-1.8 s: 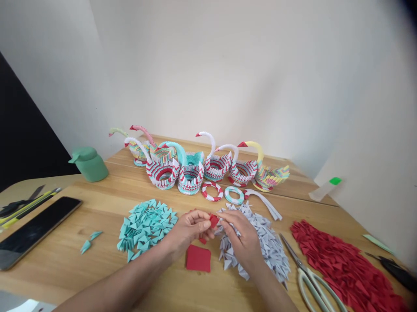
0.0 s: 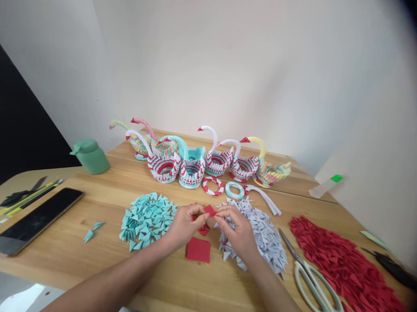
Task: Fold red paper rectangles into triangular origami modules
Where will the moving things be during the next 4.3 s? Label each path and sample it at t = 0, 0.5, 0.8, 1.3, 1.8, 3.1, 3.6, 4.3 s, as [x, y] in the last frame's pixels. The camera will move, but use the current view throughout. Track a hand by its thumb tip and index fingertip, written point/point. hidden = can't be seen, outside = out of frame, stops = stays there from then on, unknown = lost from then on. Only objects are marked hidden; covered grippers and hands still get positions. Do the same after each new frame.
small folded red paper piece: [210, 211] [209, 212] [210, 211] [212, 211] [211, 219] [206, 218] [209, 222] [210, 222]
right hand: [217, 216]/[216, 220] [216, 214]/[218, 220] [217, 213]/[218, 212] [213, 218]/[211, 210] [216, 214]/[215, 216] [218, 219]/[208, 214] [213, 218]/[212, 227] [214, 215]/[219, 228]

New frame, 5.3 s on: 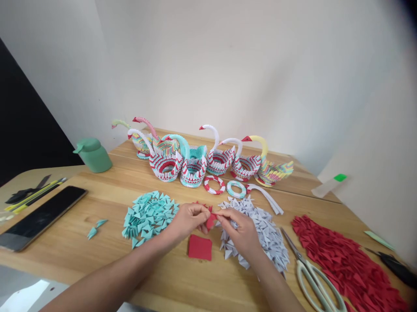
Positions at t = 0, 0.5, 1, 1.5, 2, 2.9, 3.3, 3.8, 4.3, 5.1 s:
small folded red paper piece: [211, 220] [210, 218] [213, 221] [216, 224] [220, 226] [219, 224] [221, 226] [216, 210] [216, 212] [214, 214]
left hand: [215, 212]/[210, 222] [214, 209]/[211, 221] [214, 214]/[212, 222] [216, 221]/[213, 226] [218, 223]/[215, 230] [220, 223]/[215, 228] [222, 226]/[215, 232] [218, 215]/[213, 220] [217, 215]/[211, 222] [215, 211]/[211, 220]
right hand: [220, 216]/[214, 216] [223, 219]/[211, 217] [219, 212]/[215, 218] [219, 214]/[221, 223] [218, 215]/[218, 220] [218, 215]/[217, 221] [221, 212]/[228, 228] [217, 215]/[219, 223] [223, 209]/[217, 216] [223, 210]/[217, 210]

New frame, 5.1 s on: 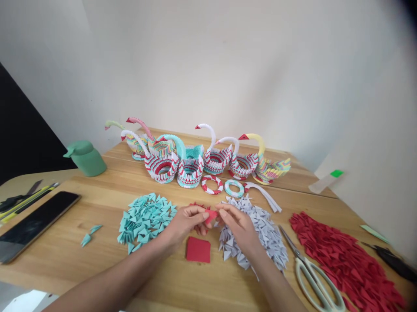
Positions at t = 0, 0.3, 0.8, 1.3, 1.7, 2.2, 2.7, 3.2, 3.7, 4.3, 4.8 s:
small folded red paper piece: [211, 216] [210, 221] [210, 218] [209, 219] [207, 218] [208, 223] [209, 218] [210, 218] [213, 220] [213, 221] [218, 221]
left hand: [212, 213]/[209, 222] [214, 215]/[210, 222] [213, 211]/[210, 222] [213, 212]/[209, 220] [209, 210]/[206, 219] [212, 216]/[208, 224] [210, 220]/[211, 228] [213, 221]/[209, 228] [212, 224]/[210, 228] [215, 224]/[210, 232] [214, 224]/[214, 227]
right hand: [220, 211]/[215, 211] [215, 214]/[215, 221] [216, 213]/[212, 221] [211, 215]/[211, 220] [218, 216]/[214, 215] [218, 221]/[211, 224] [215, 217]/[213, 222] [212, 220]/[210, 216] [215, 216]/[215, 222] [215, 217]/[217, 226] [219, 213]/[224, 226]

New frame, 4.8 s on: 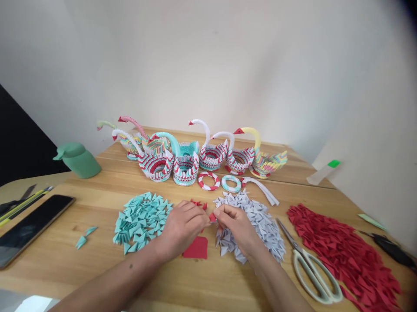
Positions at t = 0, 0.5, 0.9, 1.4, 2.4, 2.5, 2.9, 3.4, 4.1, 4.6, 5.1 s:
left hand: [208, 221]/[208, 224] [207, 218]/[206, 223] [207, 214]/[202, 222] [208, 221]/[204, 226] [211, 229]/[202, 231] [211, 229]/[202, 231] [210, 225]/[201, 228] [207, 219]/[204, 226] [208, 216]/[204, 221] [206, 215]/[205, 219] [206, 212]/[199, 211]
right hand: [213, 209]/[219, 222] [211, 213]/[215, 225] [213, 210]/[210, 221] [207, 214]/[212, 222] [207, 214]/[217, 228] [208, 212]/[217, 227] [212, 209]/[218, 223] [212, 210]/[214, 225] [213, 208]/[211, 216] [209, 212]/[207, 214] [208, 213]/[206, 209]

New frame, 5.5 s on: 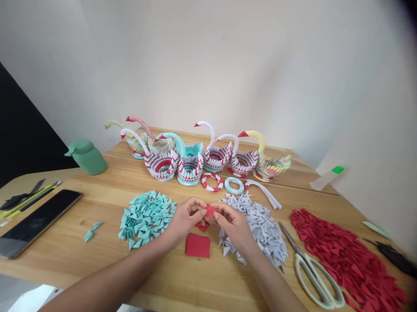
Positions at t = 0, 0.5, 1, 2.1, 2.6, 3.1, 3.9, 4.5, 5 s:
left hand: [209, 210]/[205, 209] [207, 212]/[211, 214] [210, 213]/[211, 214] [207, 214]/[209, 216] [206, 214]/[208, 219] [208, 216]/[211, 220] [202, 216]/[212, 203] [206, 219]/[214, 207] [207, 218]/[213, 203]
right hand: [214, 213]/[209, 207] [214, 214]/[208, 207] [214, 214]/[209, 208] [215, 213]/[207, 207] [214, 213]/[208, 208] [214, 215]/[209, 211] [211, 215]/[208, 208] [217, 218]/[210, 220] [215, 217]/[214, 221]

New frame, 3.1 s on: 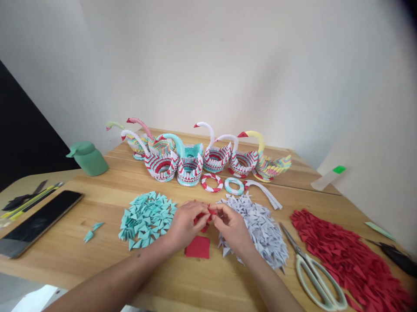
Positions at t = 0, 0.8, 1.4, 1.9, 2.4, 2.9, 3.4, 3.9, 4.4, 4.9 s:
left hand: [207, 216]/[210, 220] [202, 216]/[211, 204] [206, 219]/[213, 207] [206, 218]/[213, 203] [206, 216]/[211, 201] [209, 217]/[211, 201] [209, 217]/[215, 216] [209, 213]/[214, 212] [206, 209]/[208, 215] [210, 213]/[207, 218]
right hand: [213, 215]/[208, 211] [210, 215]/[207, 208] [216, 218]/[209, 220] [214, 217]/[213, 221] [212, 214]/[211, 211] [213, 213]/[210, 208] [215, 213]/[209, 202] [213, 212]/[209, 206] [206, 216]/[207, 206] [211, 211]/[210, 214]

